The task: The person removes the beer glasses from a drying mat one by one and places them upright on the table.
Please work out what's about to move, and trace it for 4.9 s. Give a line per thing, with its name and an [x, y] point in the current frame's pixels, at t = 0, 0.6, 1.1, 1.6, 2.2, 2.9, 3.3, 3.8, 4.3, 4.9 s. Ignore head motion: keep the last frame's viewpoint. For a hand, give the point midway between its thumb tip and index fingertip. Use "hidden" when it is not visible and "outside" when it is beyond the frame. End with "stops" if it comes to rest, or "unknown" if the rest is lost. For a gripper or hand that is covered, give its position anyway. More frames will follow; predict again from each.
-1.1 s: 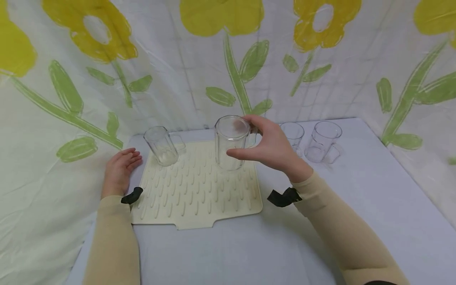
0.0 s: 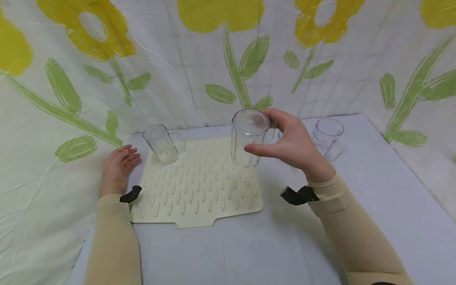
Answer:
clear beer glass with handle: [248, 138] [248, 139] [249, 140] [249, 141] [246, 146] [242, 147] [242, 146] [233, 144] [222, 145] [218, 154]
left hand: [126, 147] [109, 126] [109, 116] [149, 124] [208, 145] [239, 164] [232, 163] [216, 154] [201, 148] [202, 150]
right hand: [246, 135] [246, 137] [246, 138] [246, 139] [242, 146] [240, 147] [241, 144] [244, 141] [239, 149] [230, 168]

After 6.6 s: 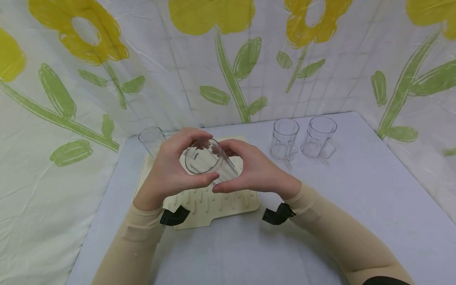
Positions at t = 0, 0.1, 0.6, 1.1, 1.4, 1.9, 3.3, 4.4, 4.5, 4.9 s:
clear beer glass with handle: [211, 164] [212, 164] [215, 165] [215, 165] [215, 163] [221, 160] [245, 140] [323, 148] [327, 152] [343, 164]
left hand: [211, 158] [213, 159] [218, 163] [218, 163] [210, 159] [160, 137] [119, 148] [125, 151] stops
right hand: [208, 170] [209, 170] [212, 171] [213, 171] [213, 169] [217, 165] [241, 141] [328, 148] [331, 152] [345, 164]

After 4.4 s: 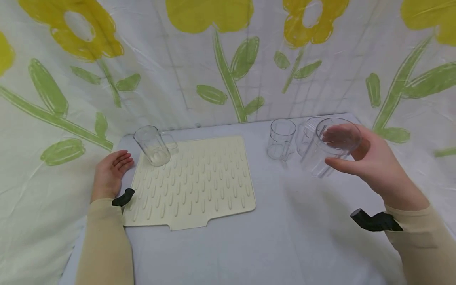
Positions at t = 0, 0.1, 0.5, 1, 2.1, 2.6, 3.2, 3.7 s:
clear beer glass with handle: [330, 146] [333, 151] [345, 164] [345, 177] [338, 181] stops
right hand: [325, 148] [328, 152] [341, 164] [342, 175] [339, 180] [360, 154] [279, 109] [211, 108]

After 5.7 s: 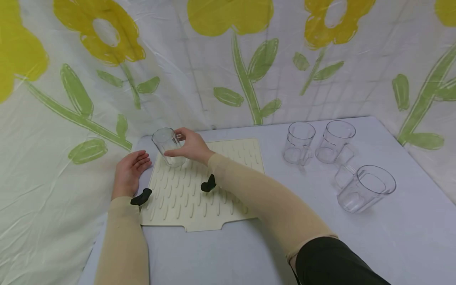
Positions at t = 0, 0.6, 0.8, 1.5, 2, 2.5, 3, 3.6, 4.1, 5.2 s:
clear beer glass with handle: [169, 147] [169, 148] [169, 146] [168, 135] [175, 128] [190, 128] [211, 134] [239, 144] [247, 148] [252, 148]
left hand: [140, 152] [139, 151] [139, 151] [140, 151] [140, 152] [140, 152] [140, 151] [139, 151] [139, 151] [125, 136]
right hand: [165, 143] [166, 143] [167, 141] [166, 131] [173, 126] [188, 126] [211, 131] [238, 143] [248, 147] [252, 149]

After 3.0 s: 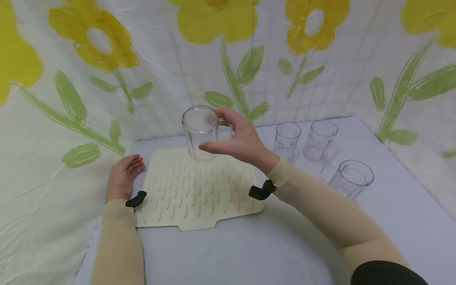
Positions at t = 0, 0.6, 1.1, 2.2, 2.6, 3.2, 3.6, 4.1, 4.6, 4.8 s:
clear beer glass with handle: [202, 133] [228, 141] [236, 144] [240, 145] [241, 145] [241, 146] [239, 147] stops
left hand: [134, 154] [133, 155] [132, 155] [118, 139] [120, 122] [178, 130] [214, 148] [233, 161] [235, 166] [234, 166]
right hand: [202, 131] [227, 141] [236, 144] [240, 146] [242, 146] [241, 147] [239, 147] stops

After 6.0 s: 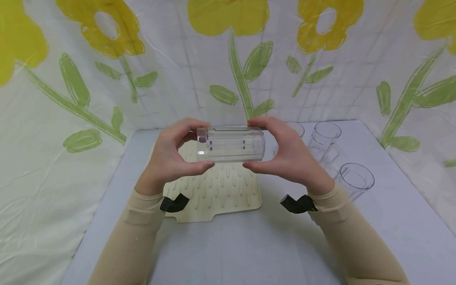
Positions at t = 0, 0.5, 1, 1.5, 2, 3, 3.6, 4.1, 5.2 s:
clear beer glass with handle: [230, 144] [221, 149] [218, 156] [222, 160] [225, 163] [228, 161] [233, 161] [254, 159] [298, 180]
left hand: [208, 147] [208, 145] [215, 151] [221, 156] [227, 163] [200, 140] [145, 120] [138, 131] [136, 142]
right hand: [243, 146] [231, 156] [220, 168] [218, 170] [218, 168] [220, 164] [225, 164] [246, 161] [290, 176]

